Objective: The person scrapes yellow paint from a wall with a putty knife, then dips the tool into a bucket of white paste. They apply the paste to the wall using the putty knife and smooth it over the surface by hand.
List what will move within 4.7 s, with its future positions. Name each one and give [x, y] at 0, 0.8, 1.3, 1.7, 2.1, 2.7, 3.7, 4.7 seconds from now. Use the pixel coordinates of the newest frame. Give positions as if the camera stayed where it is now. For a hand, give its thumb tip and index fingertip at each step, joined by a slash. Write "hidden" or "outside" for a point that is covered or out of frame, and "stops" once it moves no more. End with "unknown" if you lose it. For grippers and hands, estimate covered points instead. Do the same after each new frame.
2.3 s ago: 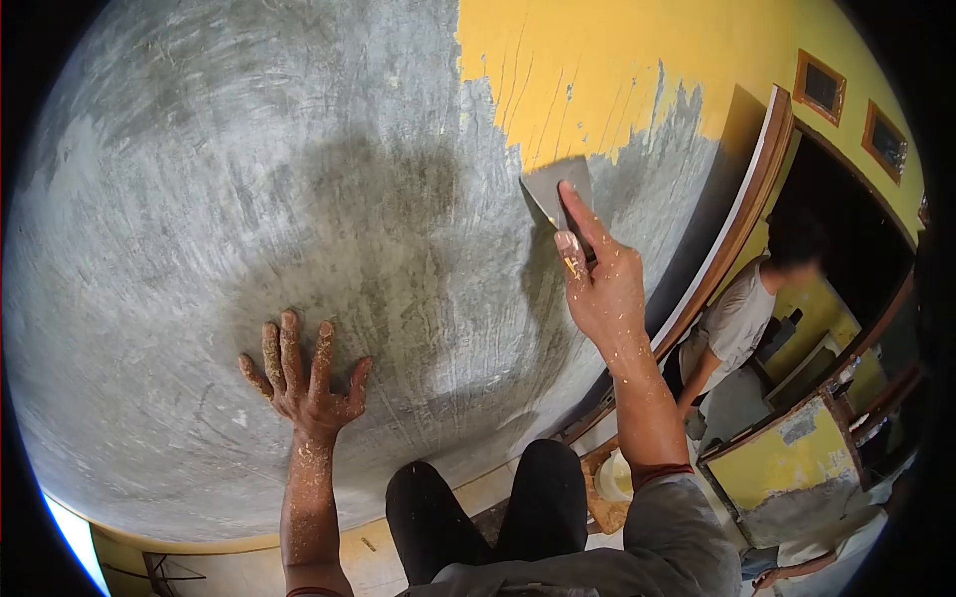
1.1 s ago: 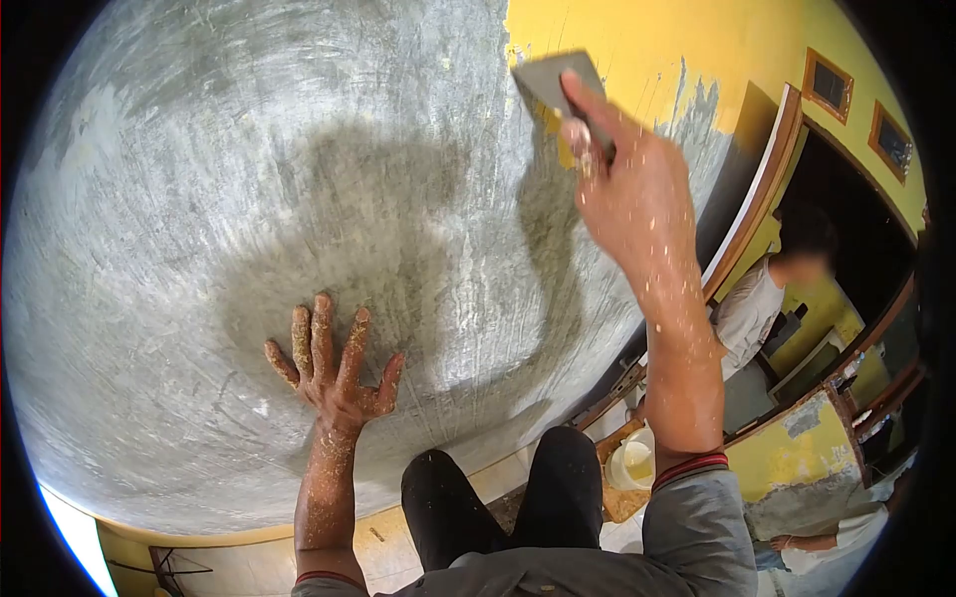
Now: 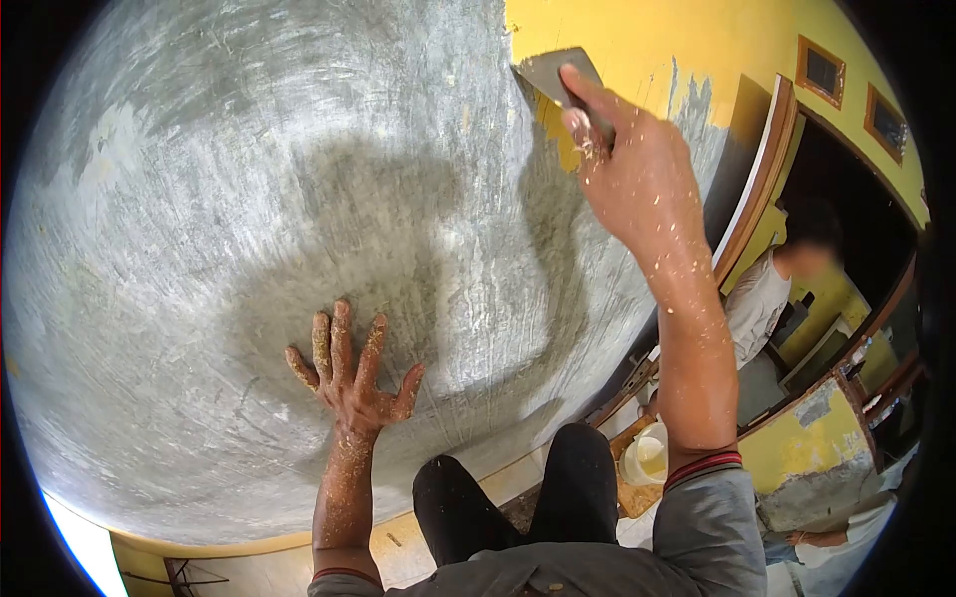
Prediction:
metal putty knife: [565, 85] [564, 47] [554, 60] [557, 22] [559, 53] outside [541, 305] [557, 331]
right hand: [570, 110]/[568, 71] [566, 82]/[568, 49] [552, 90]/[563, 63] [559, 53]/[571, 26] [560, 64]/[572, 38] outside [542, 321]/[557, 280] [553, 346]/[555, 343]

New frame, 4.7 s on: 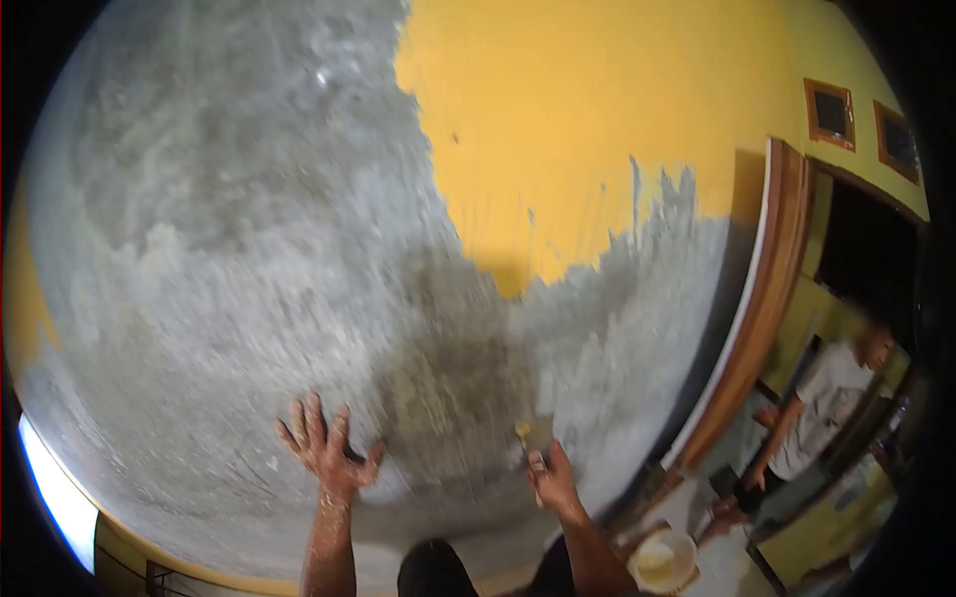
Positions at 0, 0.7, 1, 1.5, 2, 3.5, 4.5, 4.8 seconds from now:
metal putty knife: [536, 440] [524, 451] [541, 337] [535, 324] [538, 306] [512, 266] [504, 250] [502, 292]
left hand: [380, 439]/[342, 403] [381, 440]/[342, 403] [381, 439]/[343, 402] [374, 447]/[342, 411] [375, 454]/[346, 416] [374, 461]/[343, 417] stops
right hand: [529, 454]/[534, 451] [522, 464]/[515, 472] [537, 360]/[533, 371] [528, 343]/[546, 304] [528, 331]/[544, 297] [495, 297]/[529, 259] [498, 284]/[515, 249] [493, 311]/[512, 274]

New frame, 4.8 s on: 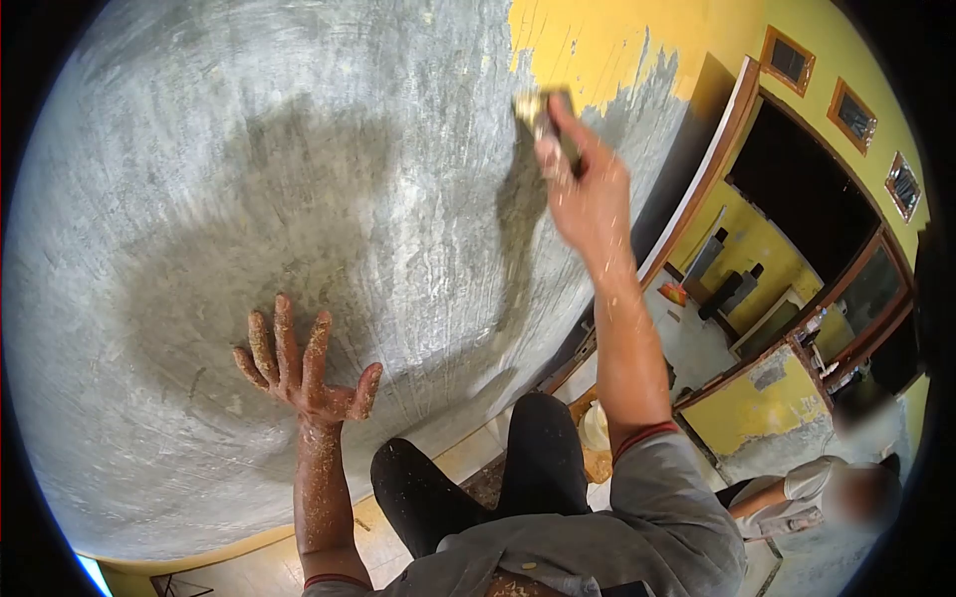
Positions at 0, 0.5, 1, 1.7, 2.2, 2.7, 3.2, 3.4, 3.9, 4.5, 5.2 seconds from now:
metal putty knife: [544, 118] [544, 50] [539, 114] [512, 52] [551, 222] [564, 137] [571, 128] [573, 135] [556, 164] [565, 132] [566, 122]
right hand: [537, 138]/[552, 101] [534, 82]/[554, 49] [538, 126]/[552, 89] [509, 99]/[522, 56] [546, 234]/[562, 201] [561, 166]/[572, 127] [572, 154]/[582, 120] [568, 164]/[577, 132] [559, 172]/[570, 138] [563, 151]/[575, 119] [567, 131]/[578, 95]

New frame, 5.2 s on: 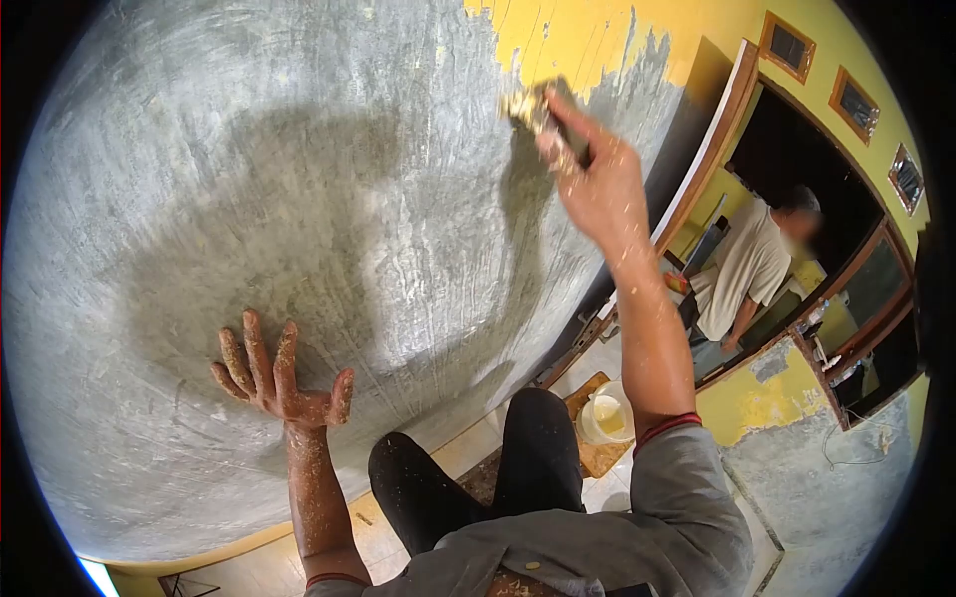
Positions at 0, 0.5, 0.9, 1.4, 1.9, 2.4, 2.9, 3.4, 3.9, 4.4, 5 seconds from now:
metal putty knife: [539, 112] [534, 37] [530, 43] [517, 68] outside [521, 53] outside [496, 59] outside outside outside
right hand: [540, 122]/[553, 82] [526, 69]/[543, 29] [532, 84]/[539, 48] [516, 85]/[531, 48] [506, 34]/outside [520, 64]/[529, 27] [520, 24]/outside [503, 69]/[510, 31] [510, 11]/outside [519, 14]/outside [515, 1]/outside

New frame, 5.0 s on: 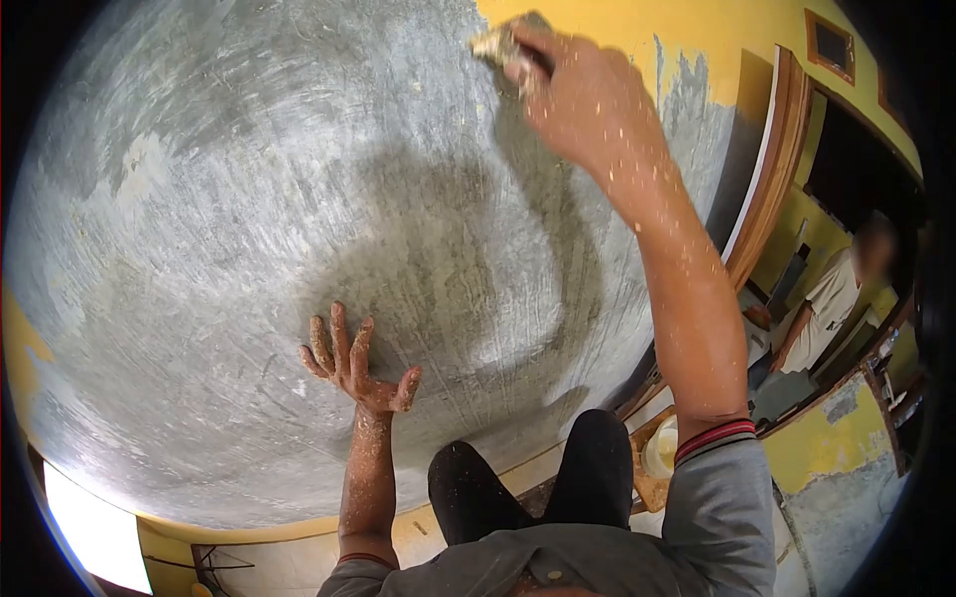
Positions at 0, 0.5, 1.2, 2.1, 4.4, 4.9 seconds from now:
metal putty knife: [514, 45] [513, 231] [687, 454] [663, 458] [674, 464] hidden
left hand: [420, 363]/[368, 317] [420, 358]/[368, 316] [431, 334]/[377, 310] [425, 326]/[384, 309] [422, 333]/[368, 314] unknown
right hand: [522, 62]/[522, 35] [525, 252]/[523, 210] [681, 458]/[692, 445] [658, 459]/[658, 457] [670, 472]/[674, 467] unknown

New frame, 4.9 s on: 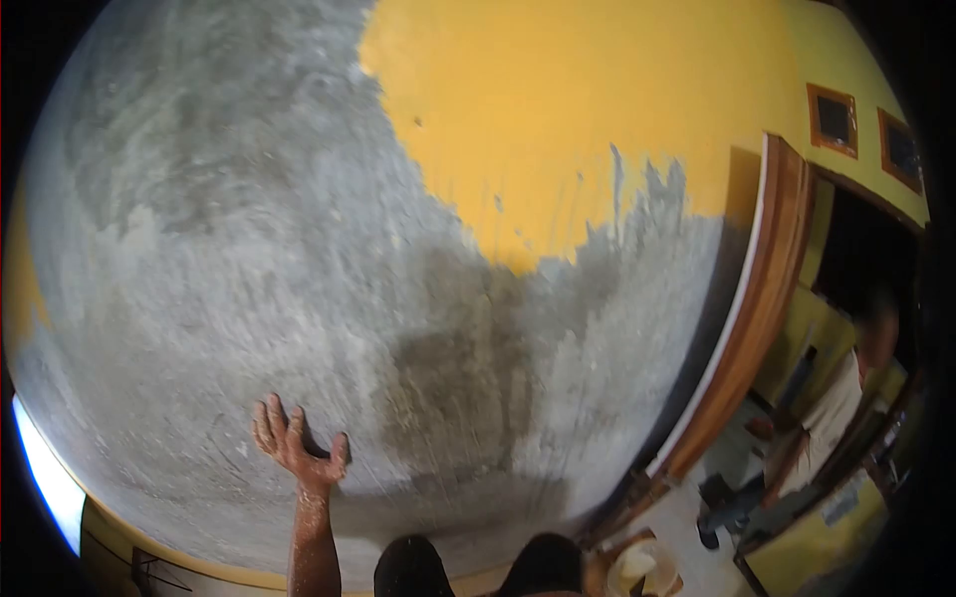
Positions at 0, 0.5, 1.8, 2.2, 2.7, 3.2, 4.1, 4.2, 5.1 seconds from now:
metal putty knife: hidden hidden [546, 310] [525, 298] [520, 291] [509, 258] [499, 253] [498, 272] [483, 247]

